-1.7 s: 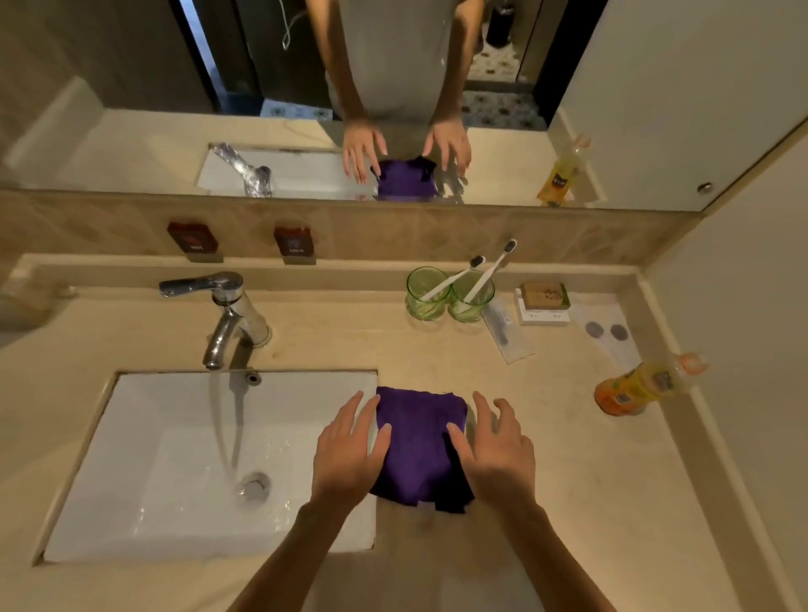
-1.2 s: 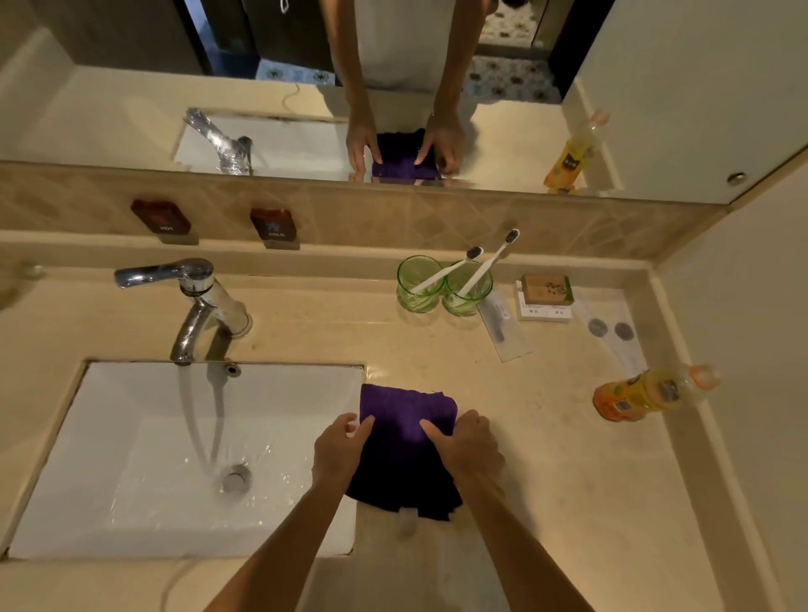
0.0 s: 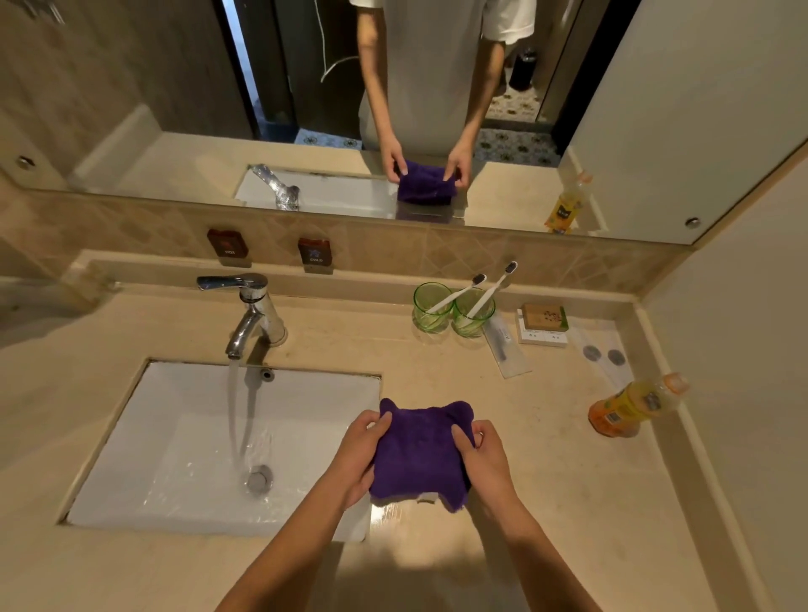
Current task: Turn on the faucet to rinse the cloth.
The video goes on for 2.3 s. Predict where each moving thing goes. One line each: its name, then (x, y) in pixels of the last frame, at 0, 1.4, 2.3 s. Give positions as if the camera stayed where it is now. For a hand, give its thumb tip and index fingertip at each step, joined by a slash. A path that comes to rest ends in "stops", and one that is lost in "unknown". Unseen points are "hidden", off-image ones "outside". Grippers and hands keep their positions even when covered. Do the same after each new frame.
purple cloth: (420, 454) (227, 417) (203, 419)
left hand: (393, 415)/(397, 427) (210, 402)/(213, 397) (224, 403)/(238, 410)
right hand: (455, 429)/(459, 434) (256, 385)/(257, 384) (178, 410)/(191, 415)

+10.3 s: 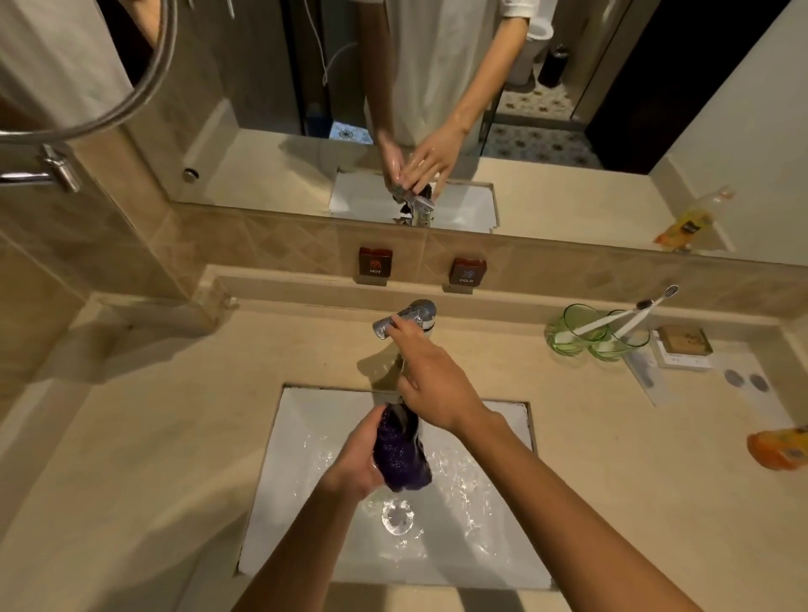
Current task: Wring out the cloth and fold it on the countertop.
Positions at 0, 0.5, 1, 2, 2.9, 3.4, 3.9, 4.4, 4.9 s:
purple cloth: (401, 450) (390, 461) (401, 475) (488, 505) (448, 486) (418, 493) (439, 505) (377, 455) (418, 429)
left hand: (401, 402)/(414, 416) (399, 420)/(414, 426) (391, 429)/(395, 448) (490, 447)/(502, 446) (461, 381)/(449, 396) (451, 358)/(424, 377) (438, 364)/(431, 368) (391, 338)/(392, 356) (329, 304)/(333, 328)
right hand: (406, 376)/(389, 323) (417, 420)/(413, 404) (437, 453)/(449, 440) (502, 444)/(497, 454) (471, 365)/(463, 377) (456, 356)/(460, 367) (439, 364)/(442, 372) (454, 418)/(457, 442) (520, 303)/(508, 346)

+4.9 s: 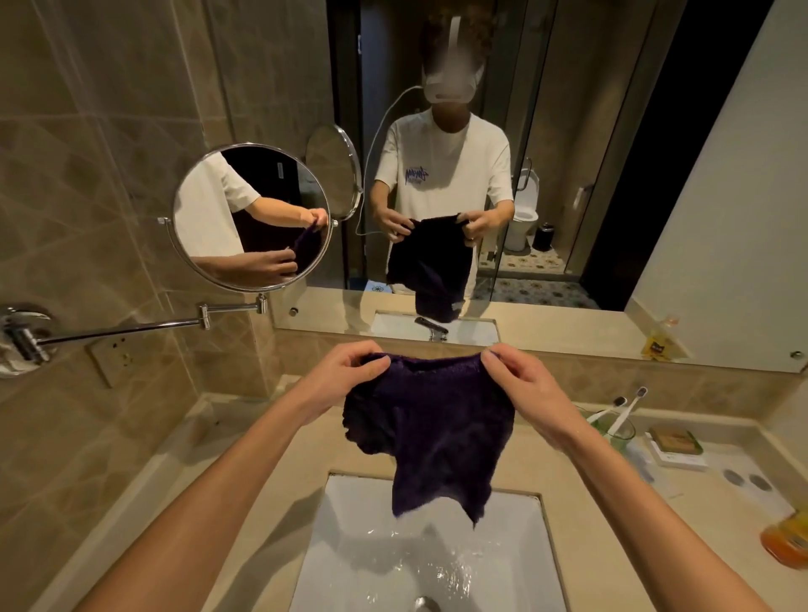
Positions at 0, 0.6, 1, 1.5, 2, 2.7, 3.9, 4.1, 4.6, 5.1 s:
purple cloth: (436, 427) (463, 406) (468, 401) (465, 423) (461, 407) (462, 388) (448, 374) (442, 390) (432, 417) (436, 431)
left hand: (389, 360)/(390, 374) (394, 440)/(406, 437) (352, 417)/(366, 420) (383, 338)/(364, 340) (394, 348)/(348, 324) (370, 290)/(399, 281) (460, 274)/(440, 280) (464, 263)/(458, 270) (413, 274)/(393, 249) (473, 415)/(468, 402)
right hand: (480, 350)/(479, 375) (483, 282)/(480, 305) (538, 293)/(523, 314) (587, 319)/(574, 341) (555, 325)/(611, 347) (549, 304)/(517, 287) (469, 267)/(473, 280) (455, 257)/(461, 258) (424, 308)/(422, 288) (423, 269)/(436, 303)

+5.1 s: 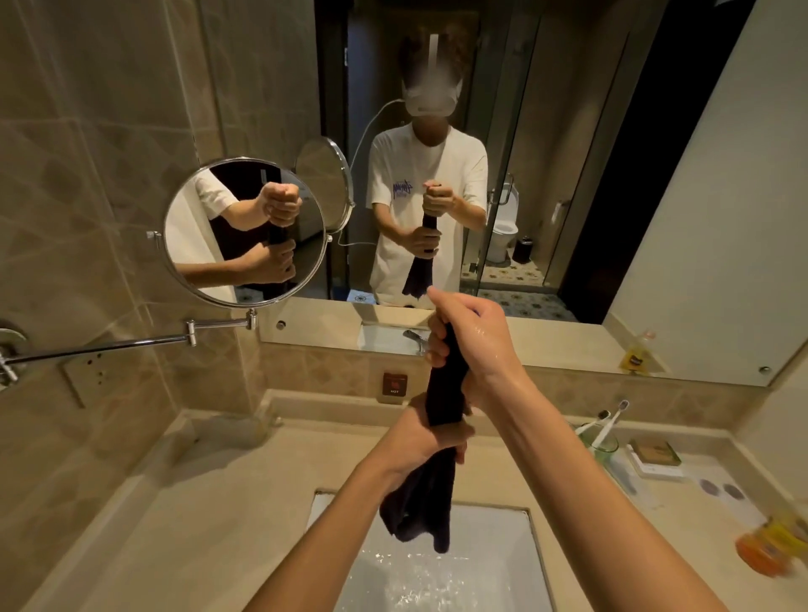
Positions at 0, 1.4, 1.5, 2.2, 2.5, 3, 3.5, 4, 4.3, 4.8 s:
purple cloth: (437, 454) (439, 426) (435, 427) (431, 430) (433, 463) (405, 496) (431, 475) (414, 466) (412, 474) (428, 471)
left hand: (471, 436)/(466, 422) (447, 361)/(459, 373) (450, 355)/(454, 377) (451, 466)/(456, 440) (454, 472)/(465, 482) (400, 440)/(435, 460) (447, 507)/(468, 478) (438, 501)/(439, 489) (445, 495)/(438, 486) (423, 502)/(426, 485)
right hand: (425, 290)/(438, 325) (444, 358)/(431, 355) (419, 376)/(427, 341) (425, 371)/(426, 362) (431, 408)/(438, 408) (419, 523)/(388, 466) (473, 540)/(423, 448) (423, 469)/(410, 432) (426, 477)/(421, 444) (440, 464)/(430, 438)

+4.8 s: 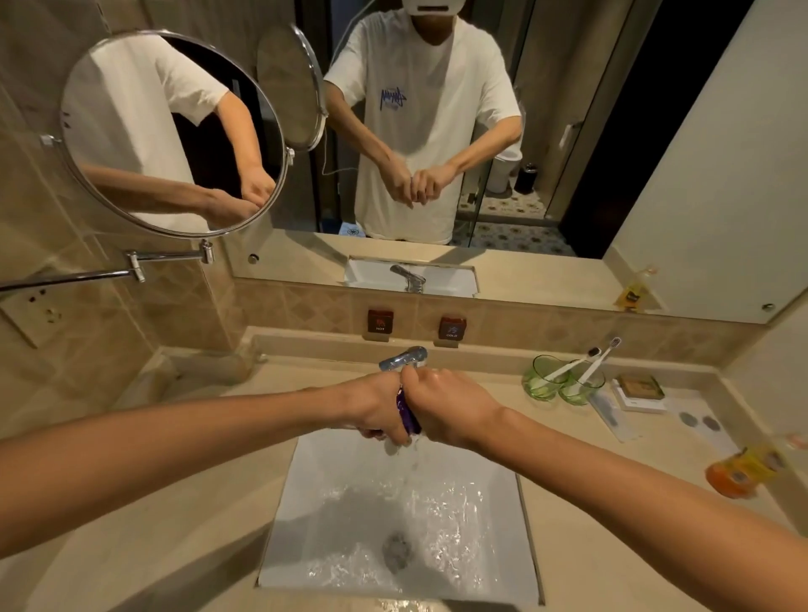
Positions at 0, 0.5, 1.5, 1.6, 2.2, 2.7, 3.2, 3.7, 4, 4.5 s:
purple cloth: (407, 413) (399, 431) (385, 408) (380, 412) (377, 414) (394, 372) (400, 381) (371, 414) (369, 423) (381, 418)
left hand: (401, 443)/(403, 426) (406, 450)/(397, 423) (397, 457)/(412, 424) (392, 456)/(401, 431) (382, 427)/(380, 423) (423, 416)/(424, 390) (406, 425)/(410, 398) (370, 434)/(372, 421) (377, 428)/(375, 422) (387, 429)/(382, 424)
right hand: (420, 405)/(409, 379) (423, 448)/(419, 439) (385, 386)/(382, 363) (395, 415)/(387, 380) (383, 395)/(383, 386) (414, 369)/(367, 320) (399, 327)/(377, 293) (420, 404)/(395, 388) (379, 379)/(373, 373) (390, 393)/(385, 388)

